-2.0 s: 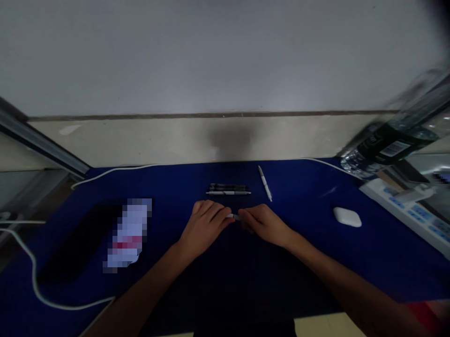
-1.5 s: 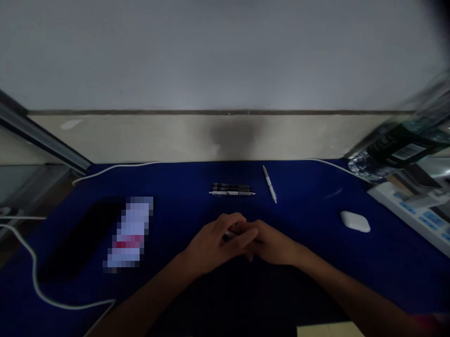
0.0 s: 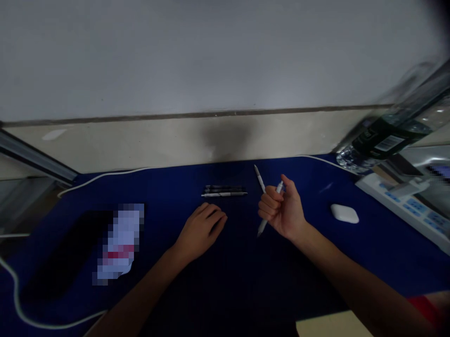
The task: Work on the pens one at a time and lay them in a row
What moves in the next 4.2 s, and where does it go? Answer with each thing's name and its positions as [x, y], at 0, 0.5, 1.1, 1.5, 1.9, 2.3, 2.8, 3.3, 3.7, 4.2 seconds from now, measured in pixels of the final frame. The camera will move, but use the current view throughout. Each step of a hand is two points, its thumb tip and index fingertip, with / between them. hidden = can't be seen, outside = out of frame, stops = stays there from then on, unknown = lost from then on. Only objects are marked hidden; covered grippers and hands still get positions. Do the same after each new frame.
left hand: [224, 215]/[226, 220] [228, 218]/[217, 232] stops

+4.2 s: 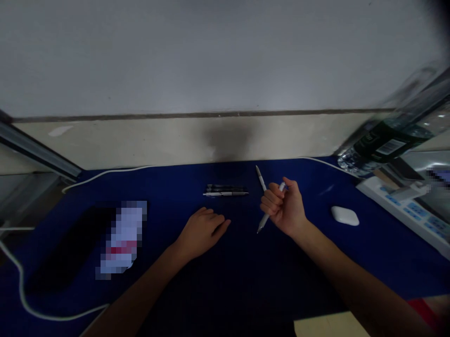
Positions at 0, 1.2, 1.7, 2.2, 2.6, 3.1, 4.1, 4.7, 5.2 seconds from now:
white pen with grey grip: [271, 206] [274, 206] [275, 204] [274, 203] [273, 205] [273, 201] [268, 170] [277, 176] [273, 179]
right hand: [281, 177]/[286, 197] [282, 176]/[287, 196] [285, 172]/[288, 196] [283, 172]/[285, 195] [281, 176]/[286, 195] [279, 170]/[277, 188] [265, 175]/[265, 175] [280, 180]/[279, 181] [276, 180]/[277, 185]

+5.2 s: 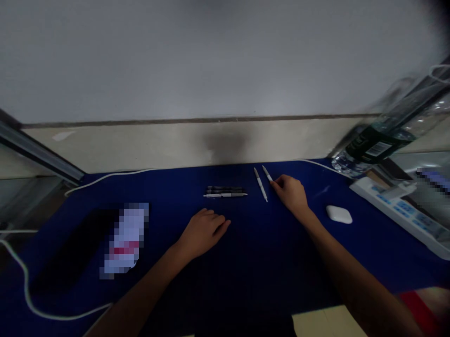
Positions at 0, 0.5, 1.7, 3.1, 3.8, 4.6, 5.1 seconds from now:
white pen with black grip: [221, 195] [221, 195] [221, 195] [222, 207] [223, 211] stops
black pen grip section with silver tip: [239, 195] [239, 195] [239, 195] [239, 206] [236, 210] [234, 213] [232, 212]
left hand: [227, 220]/[219, 232] [228, 221]/[218, 233] [228, 220]/[220, 232] [225, 215]/[219, 227] [224, 211]/[224, 211] stops
right hand: [273, 182]/[274, 186] [268, 184]/[271, 189] [259, 185]/[263, 183] [242, 204]/[237, 196] [236, 214]/[230, 210] [234, 215]/[225, 215] [234, 211]/[228, 214]

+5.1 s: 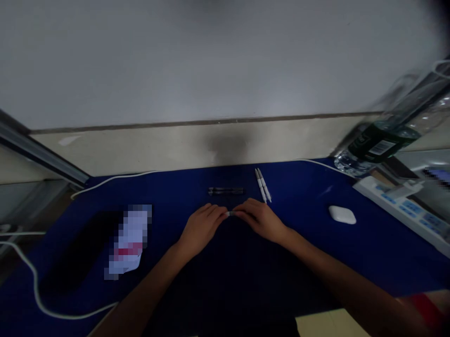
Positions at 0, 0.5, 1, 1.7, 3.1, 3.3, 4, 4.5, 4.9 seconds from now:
white pen with black grip: [226, 213] [229, 218] [227, 215] [226, 214] [224, 213] [219, 214] [205, 207] [205, 206] [210, 211]
black pen grip section with silver tip: [233, 213] hidden hidden [234, 213] [241, 213] [243, 211] [255, 188] [250, 194] [249, 192]
left hand: [225, 211]/[228, 212] [216, 217]/[230, 213] [224, 213]/[229, 215] [225, 213]/[229, 211] [224, 212]/[227, 211] [225, 212]/[223, 213] [215, 201]/[216, 207] [216, 201]/[215, 208] [221, 206]/[217, 211]
right hand: [235, 212]/[229, 215] [234, 220]/[240, 234] [239, 216]/[226, 220] [235, 213]/[235, 219] [234, 219]/[235, 212] [234, 215]/[232, 216] [256, 191]/[256, 192] [246, 202]/[243, 199] [242, 202]/[241, 210]

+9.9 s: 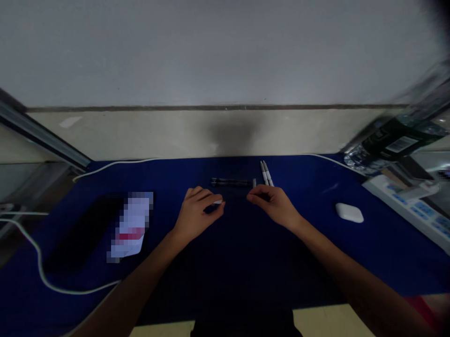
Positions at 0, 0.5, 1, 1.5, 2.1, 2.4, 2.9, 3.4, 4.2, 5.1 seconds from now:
white pen with black grip: [217, 201] [217, 202] [217, 201] [217, 202] [217, 202] [217, 202] [223, 207] [220, 203] [214, 198] [226, 205]
black pen grip section with silver tip: [254, 183] [254, 183] [254, 183] [254, 183] [254, 183] [254, 183] [254, 183] [255, 186] [250, 192] [238, 204]
left hand: [221, 198]/[223, 202] [221, 199]/[223, 202] [222, 199]/[224, 202] [222, 198]/[224, 202] [222, 199]/[224, 202] [222, 198]/[222, 202] [230, 206]/[228, 208] [228, 202]/[225, 204] [222, 196]/[221, 197] [231, 207]/[227, 205]
right hand: [244, 195]/[246, 201] [245, 196]/[246, 203] [245, 194]/[248, 206] [247, 192]/[249, 206] [246, 192]/[251, 210] [245, 196]/[247, 202] [240, 205]/[245, 219] [248, 197]/[245, 197] [253, 184]/[255, 188] [239, 206]/[240, 205]

